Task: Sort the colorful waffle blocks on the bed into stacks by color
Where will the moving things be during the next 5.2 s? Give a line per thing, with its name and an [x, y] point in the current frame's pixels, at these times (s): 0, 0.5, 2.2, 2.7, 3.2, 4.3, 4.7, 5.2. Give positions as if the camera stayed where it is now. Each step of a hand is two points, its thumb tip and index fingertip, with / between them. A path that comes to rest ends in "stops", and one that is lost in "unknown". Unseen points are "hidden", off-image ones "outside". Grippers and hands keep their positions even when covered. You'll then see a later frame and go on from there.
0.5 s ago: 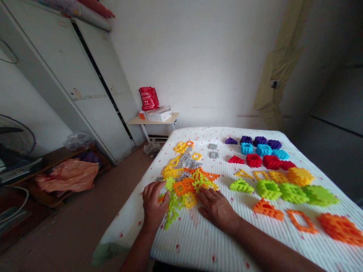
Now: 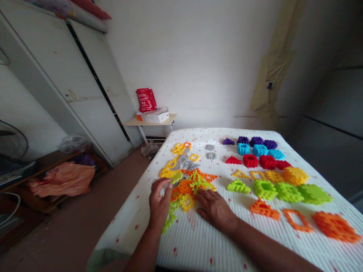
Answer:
green solid square waffle block: [177, 178] [192, 183] [317, 189] [314, 189] [312, 188] [315, 191] stops
left hand: [169, 185]/[170, 182] [185, 180]/[185, 183] unknown
right hand: [199, 210]/[194, 197] [205, 201]/[199, 188] [333, 201]/[306, 179] [331, 201]/[301, 178] [326, 199]/[302, 179] [223, 230]/[229, 238] stops

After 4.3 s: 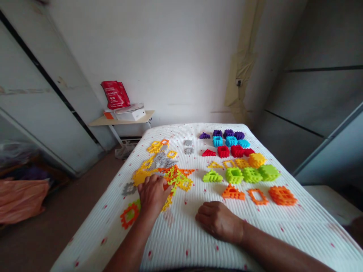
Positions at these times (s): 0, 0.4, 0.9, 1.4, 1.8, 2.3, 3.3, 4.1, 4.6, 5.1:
green triangle waffle block: [175, 178] [175, 178] [174, 182] [173, 179] [187, 186] [192, 198] [212, 174] stops
green triangle waffle block: hidden hidden hidden hidden [169, 173] [169, 173] [169, 173] [171, 175] [180, 177] [190, 191]
left hand: [169, 186]/[165, 186] [169, 186]/[166, 183] [173, 188]/[168, 183] [167, 183]/[168, 177] [184, 192]/[179, 176] [187, 192]/[182, 178] [180, 188]/[178, 181] [182, 187]/[185, 184] [175, 178]/[177, 176] [187, 188]/[190, 187]
right hand: [198, 221]/[204, 227] [198, 220]/[203, 226] [198, 219]/[204, 226] [199, 218]/[200, 223] [197, 195]/[192, 192] [199, 197]/[196, 192] [216, 176]/[216, 174] [206, 180]/[205, 180] [204, 182]/[201, 181] [199, 189]/[193, 186]

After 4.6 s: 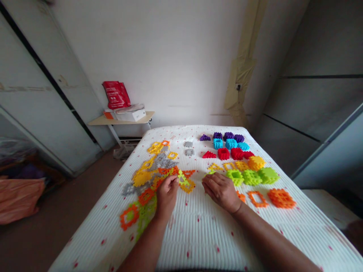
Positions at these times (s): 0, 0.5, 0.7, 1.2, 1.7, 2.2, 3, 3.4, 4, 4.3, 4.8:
green triangle waffle block: [181, 178] [192, 192] [194, 197] [192, 191] [196, 190] [215, 174] [214, 174] stops
left hand: [176, 179]/[178, 177] [188, 189]/[191, 188] [190, 190]/[192, 190] [189, 191]/[189, 180] [191, 192]/[188, 176] [187, 185]/[184, 175] [186, 186]/[184, 177] [165, 178]/[167, 174] [169, 181]/[169, 181] [167, 176]/[169, 174] [175, 180]/[169, 167]
right hand: [205, 184]/[203, 183] [201, 190]/[194, 187] [200, 193]/[194, 189] [201, 190]/[200, 193] [200, 191]/[200, 194] [221, 174]/[222, 179] [221, 176]/[222, 181] [219, 176]/[219, 177] [217, 176]/[214, 177] [215, 178]/[212, 179] [208, 184]/[204, 185]

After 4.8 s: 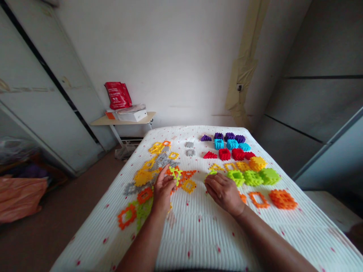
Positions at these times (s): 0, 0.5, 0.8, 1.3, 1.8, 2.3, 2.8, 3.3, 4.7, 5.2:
green triangle waffle block: [176, 175] [181, 179] [189, 178] [199, 179] [215, 174] stops
green square frame waffle block: hidden hidden hidden hidden hidden hidden [146, 206] [140, 208] [168, 173] [193, 188]
left hand: [176, 180]/[170, 167] [178, 179]/[172, 175] [183, 182]/[178, 184] [191, 187]/[187, 184] [190, 186]/[188, 186] [190, 186]/[188, 186] [192, 189]/[190, 188] [148, 203]/[151, 202] [162, 175]/[164, 175] [187, 184]/[184, 174]
right hand: [208, 185]/[205, 185] [207, 185]/[204, 185] [203, 188]/[201, 185] [209, 183]/[206, 179] [222, 176]/[219, 174] [220, 176]/[218, 175] [220, 176]/[218, 176] [219, 175]/[217, 172] [205, 187]/[202, 187] [196, 197]/[194, 182]

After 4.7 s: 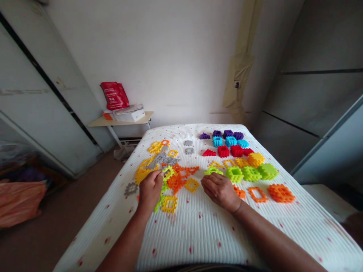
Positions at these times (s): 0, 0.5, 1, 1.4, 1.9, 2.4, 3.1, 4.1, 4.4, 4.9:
green square frame waffle block: [167, 172] [192, 186] [195, 190] [234, 170] stops
green triangle waffle block: [143, 224] [143, 224] [143, 224] hidden hidden hidden [160, 190] [165, 185] [167, 180] [180, 191]
left hand: [162, 174]/[163, 174] [187, 182]/[183, 172] [190, 185]/[185, 174] [186, 183]/[181, 173] [185, 183]/[181, 174] [182, 181]/[177, 173] [161, 191]/[160, 187] [162, 189]/[164, 188] [159, 186]/[165, 182] [172, 194]/[179, 192]
right hand: [205, 185]/[201, 184] [196, 195]/[193, 180] [196, 200]/[193, 184] [226, 176]/[221, 165] [240, 176]/[233, 166] [240, 176]/[233, 167] unknown

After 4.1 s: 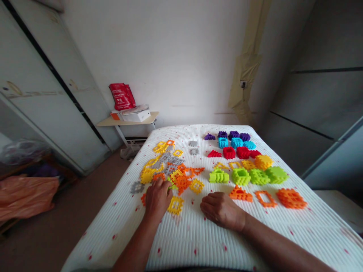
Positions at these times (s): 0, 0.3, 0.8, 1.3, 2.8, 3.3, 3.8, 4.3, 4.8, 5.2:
green triangle waffle block: [171, 185] [173, 180] [185, 192] [191, 197] [218, 172] stops
green square frame waffle block: hidden hidden [163, 187] [163, 187] [163, 187] [164, 188] [168, 188] [168, 188] [176, 184] [187, 186]
left hand: [168, 189]/[170, 188] [165, 185]/[170, 182] [177, 194]/[185, 192] [180, 199]/[189, 195] [174, 191]/[180, 189] [160, 194]/[160, 192] [165, 195]/[166, 193] [167, 192]/[167, 191] [167, 185]/[167, 183] [180, 188]/[179, 186]
right hand: [203, 208]/[207, 214] [204, 205]/[204, 209] [197, 191]/[191, 186] [201, 193]/[197, 194] [225, 173]/[223, 171] [221, 175]/[218, 174] [212, 184]/[208, 183] [207, 188]/[204, 187] [205, 188]/[202, 187] [200, 190]/[196, 183]

